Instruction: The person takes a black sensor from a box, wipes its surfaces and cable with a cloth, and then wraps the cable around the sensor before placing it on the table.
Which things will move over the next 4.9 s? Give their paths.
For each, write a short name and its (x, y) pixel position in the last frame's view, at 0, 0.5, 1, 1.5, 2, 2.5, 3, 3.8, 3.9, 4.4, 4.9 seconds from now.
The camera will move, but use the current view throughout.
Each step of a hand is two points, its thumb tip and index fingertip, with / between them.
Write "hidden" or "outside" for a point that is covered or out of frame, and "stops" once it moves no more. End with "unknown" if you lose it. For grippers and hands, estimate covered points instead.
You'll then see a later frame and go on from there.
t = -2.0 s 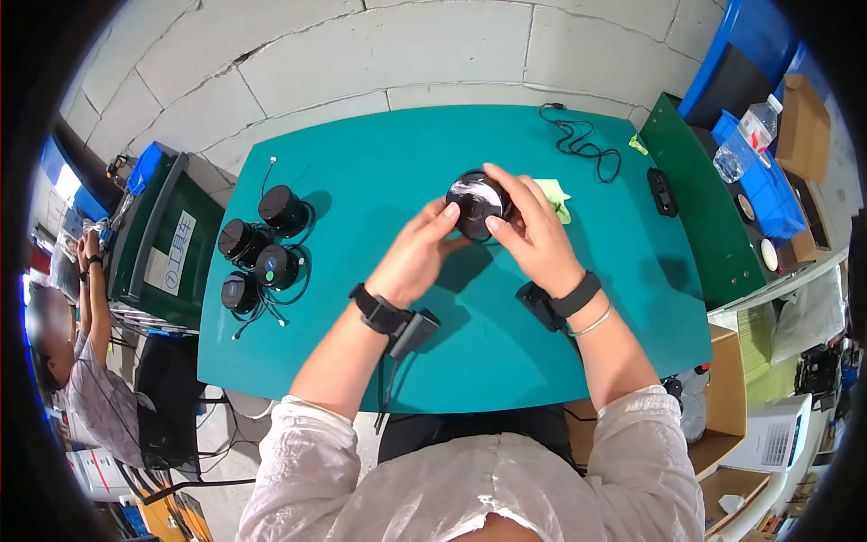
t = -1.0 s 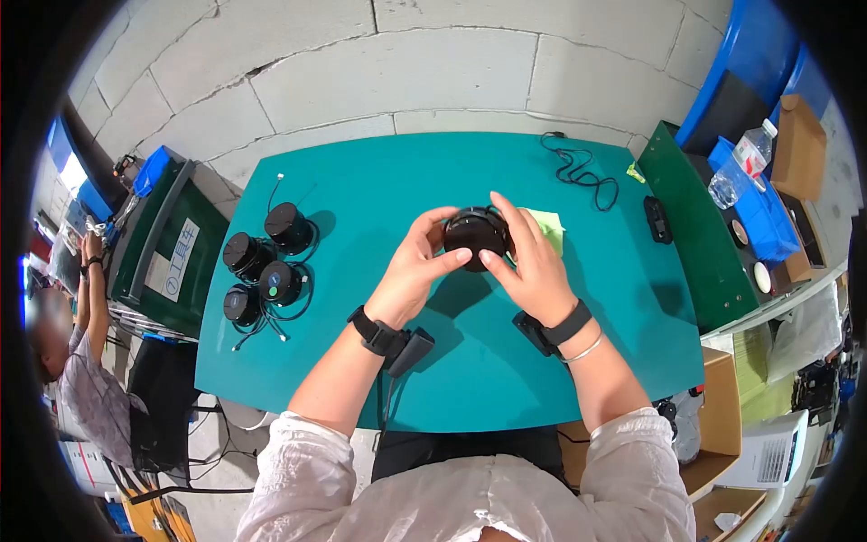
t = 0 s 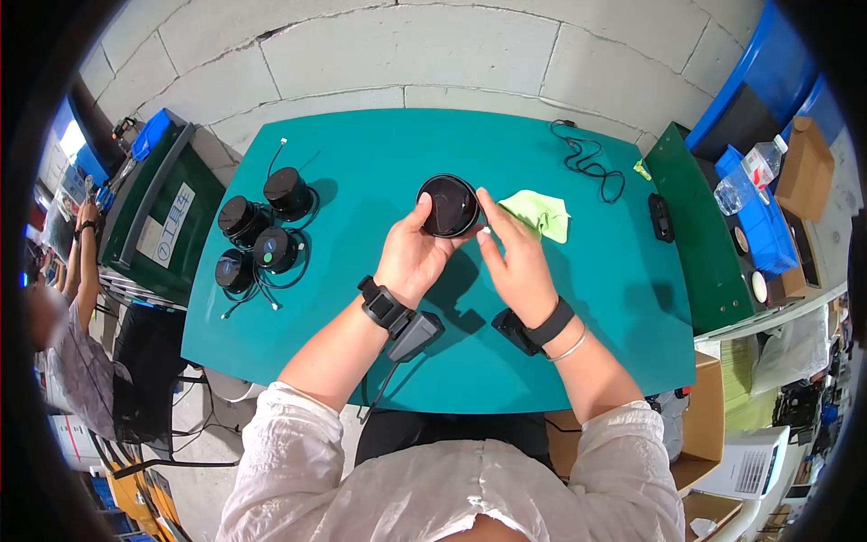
black cylindrical sensor with cable: (447, 206) (483, 208) (456, 234) (265, 238) stops
black cylindrical sensor with blue label and cable: hidden hidden hidden hidden hidden hidden hidden hidden hidden (676, 444) (749, 387)
left hand: (423, 194)/(452, 191) (476, 218)/(488, 199) (454, 219)/(456, 197) (248, 225)/(252, 215) (249, 216)/(253, 219) (244, 196)/(239, 178) (405, 184)/(418, 177) (377, 215)/(385, 208) (399, 218)/(407, 214) (426, 224)/(434, 222) (441, 227)/(456, 228)
right hand: (483, 241)/(483, 193) (480, 234)/(520, 170) (464, 253)/(470, 191) (498, 223)/(487, 203) (548, 238)/(531, 223) (718, 374)/(716, 358) (651, 463)/(650, 459) (636, 438)/(656, 425) (640, 439)/(655, 426) (668, 447)/(686, 444) (738, 410)/(770, 389)

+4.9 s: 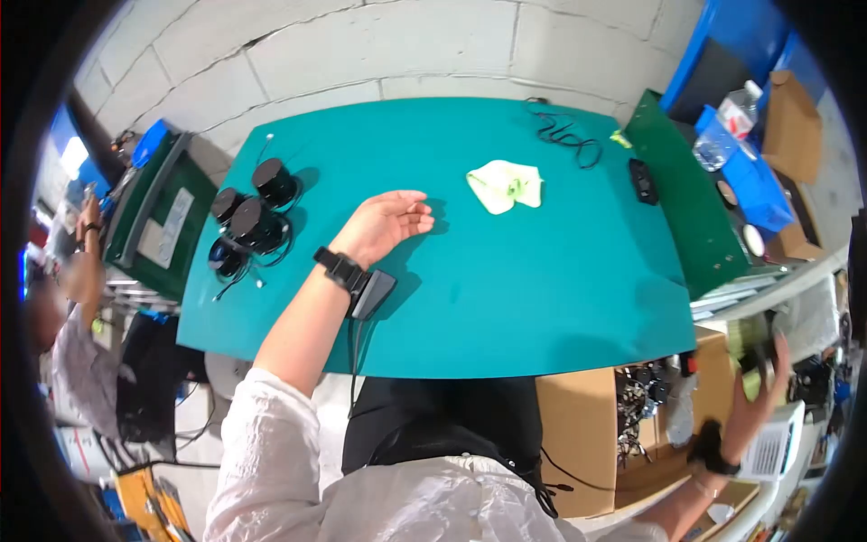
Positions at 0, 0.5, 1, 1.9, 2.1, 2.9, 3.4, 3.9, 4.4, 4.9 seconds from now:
black cylindrical sensor with blue label and cable: (753, 340) (436, 184) (428, 174) (414, 189) (414, 189) (418, 191) (434, 194) (428, 180) (433, 189) (419, 176)
light green cloth: (505, 186) (505, 186) (505, 186) (427, 182) (428, 174) (411, 160) (442, 182) (454, 173) (433, 187) (498, 163)
left hand: (409, 195)/(424, 195) (413, 162)/(444, 168) (396, 158)/(432, 153) (392, 165)/(433, 168) (404, 181)/(442, 180) (408, 171)/(409, 152) (444, 210)/(434, 160) (395, 165)/(428, 162) (424, 174)/(439, 162) (386, 159)/(431, 157)
right hand: (744, 368)/(777, 338) (451, 206)/(425, 156) (443, 203)/(450, 150) (446, 197)/(445, 175) (410, 222)/(393, 179) (432, 188)/(417, 158) (442, 191)/(446, 171) (460, 172)/(460, 188) (437, 182)/(444, 177) (484, 166)/(488, 144)

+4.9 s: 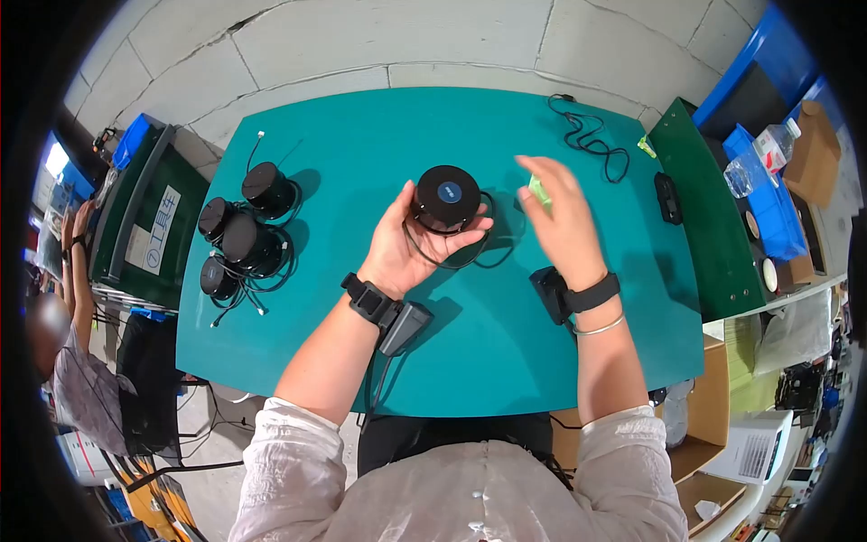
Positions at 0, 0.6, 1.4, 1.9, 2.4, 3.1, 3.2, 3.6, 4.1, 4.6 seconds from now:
black cylindrical sensor with blue label and cable: (446, 198) (459, 221) (463, 224) (521, 178) (461, 218) (463, 245) (460, 246) (441, 207) (465, 192) (438, 210)
light green cloth: (539, 191) (555, 207) stops
left hand: (407, 177)/(460, 175) (416, 181)/(476, 202) (403, 171)/(455, 184) (454, 241)/(467, 235) (417, 192)/(424, 179) (461, 232)/(476, 203) (459, 231)/(471, 196) (423, 191)/(438, 166) (409, 184)/(449, 160) (430, 195)/(447, 188)
right hand: (522, 191)/(527, 163) (468, 260)/(470, 185) (471, 262)/(475, 195) (506, 205)/(540, 157) (459, 257)/(474, 191) (486, 204)/(485, 167) (491, 199)/(487, 177) (487, 208)/(479, 192) (458, 231)/(476, 180) (471, 239)/(472, 182)

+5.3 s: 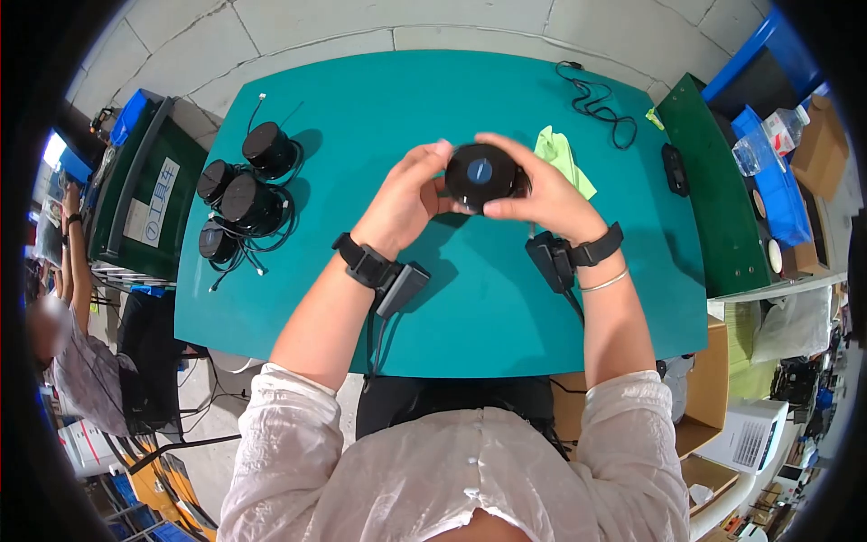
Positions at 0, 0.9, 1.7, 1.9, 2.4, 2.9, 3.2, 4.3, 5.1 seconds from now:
black cylindrical sensor with blue label and cable: (481, 176) (494, 146) (443, 162) (443, 160) (446, 174) (437, 175) (454, 160) (437, 161) (466, 194)
light green cloth: (561, 160) (561, 160) (548, 151) (553, 156) (461, 161) (433, 151) (507, 157) (459, 177) (520, 128)
left hand: (433, 139)/(461, 142) (436, 143)/(467, 124) (411, 138)/(447, 131) (413, 145)/(448, 134) (432, 150)/(467, 142) (411, 149)/(453, 140) (426, 144)/(466, 127) (429, 147)/(431, 119) (425, 138)/(484, 165)
right hand: (485, 210)/(480, 137) (476, 185)/(493, 127) (537, 169)/(552, 132) (557, 166)/(571, 160) (472, 195)/(486, 185) (444, 203)/(435, 152) (518, 142)/(501, 141) (457, 199)/(460, 173) (472, 248)/(464, 131)

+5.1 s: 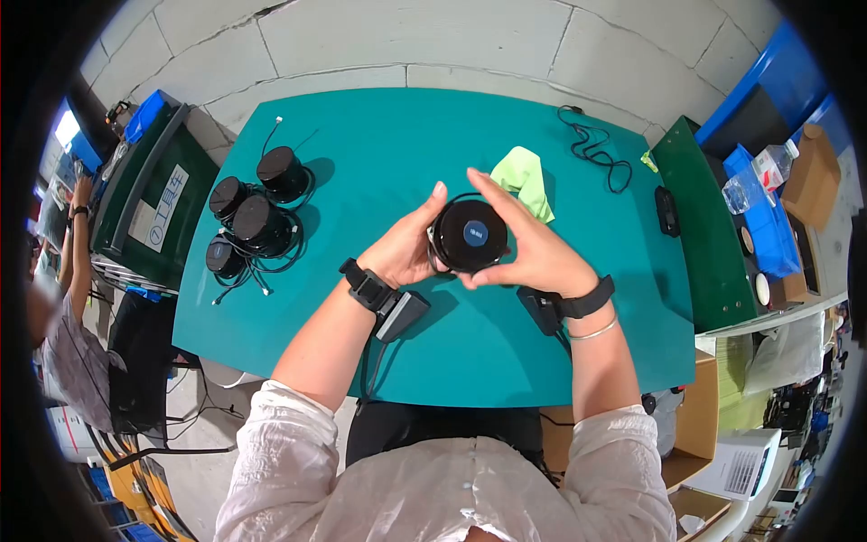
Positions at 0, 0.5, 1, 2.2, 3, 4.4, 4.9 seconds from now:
black cylindrical sensor with blue label and cable: (470, 234) (496, 199) (457, 182) (454, 191) (459, 197) (468, 202) (490, 192)
left hand: (435, 180)/(487, 207) (455, 185)/(489, 192) (416, 174)/(447, 174) (419, 173)/(453, 175) (423, 170)/(453, 166) (469, 223)/(463, 182) (471, 217)/(468, 183)
right hand: (473, 285)/(472, 176) (479, 227)/(495, 183) (475, 224)/(489, 171) (489, 220)/(491, 185) (479, 228)/(489, 216) (486, 223)/(507, 164) (507, 195)/(498, 184)

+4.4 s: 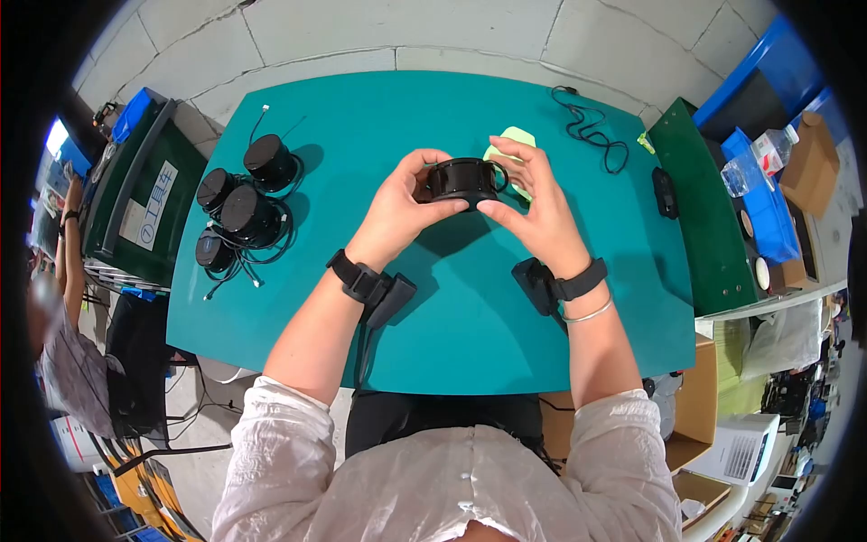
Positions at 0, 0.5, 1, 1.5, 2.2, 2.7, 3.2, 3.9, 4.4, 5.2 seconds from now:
black cylindrical sensor with blue label and cable: (461, 183) (484, 172) (471, 190) (466, 217) (506, 161) (494, 159) (469, 180) (449, 207) (452, 190) (444, 210)
left hand: (462, 205)/(455, 162) (465, 199)/(461, 163) (451, 184)/(457, 167) (454, 203)/(461, 183) (441, 179)/(445, 149) (450, 183)/(459, 185) (401, 147)/(410, 156) (428, 171)/(439, 171) (440, 167)/(456, 161) (427, 170)/(467, 194)
right hand: (480, 204)/(501, 142) (502, 174)/(492, 164) (481, 194)/(482, 178) (487, 193)/(479, 199) (540, 159)/(514, 155) (527, 162)/(507, 158) (496, 174)/(489, 170) (464, 205)/(471, 190) (477, 184)/(478, 176) (482, 191)/(472, 172)

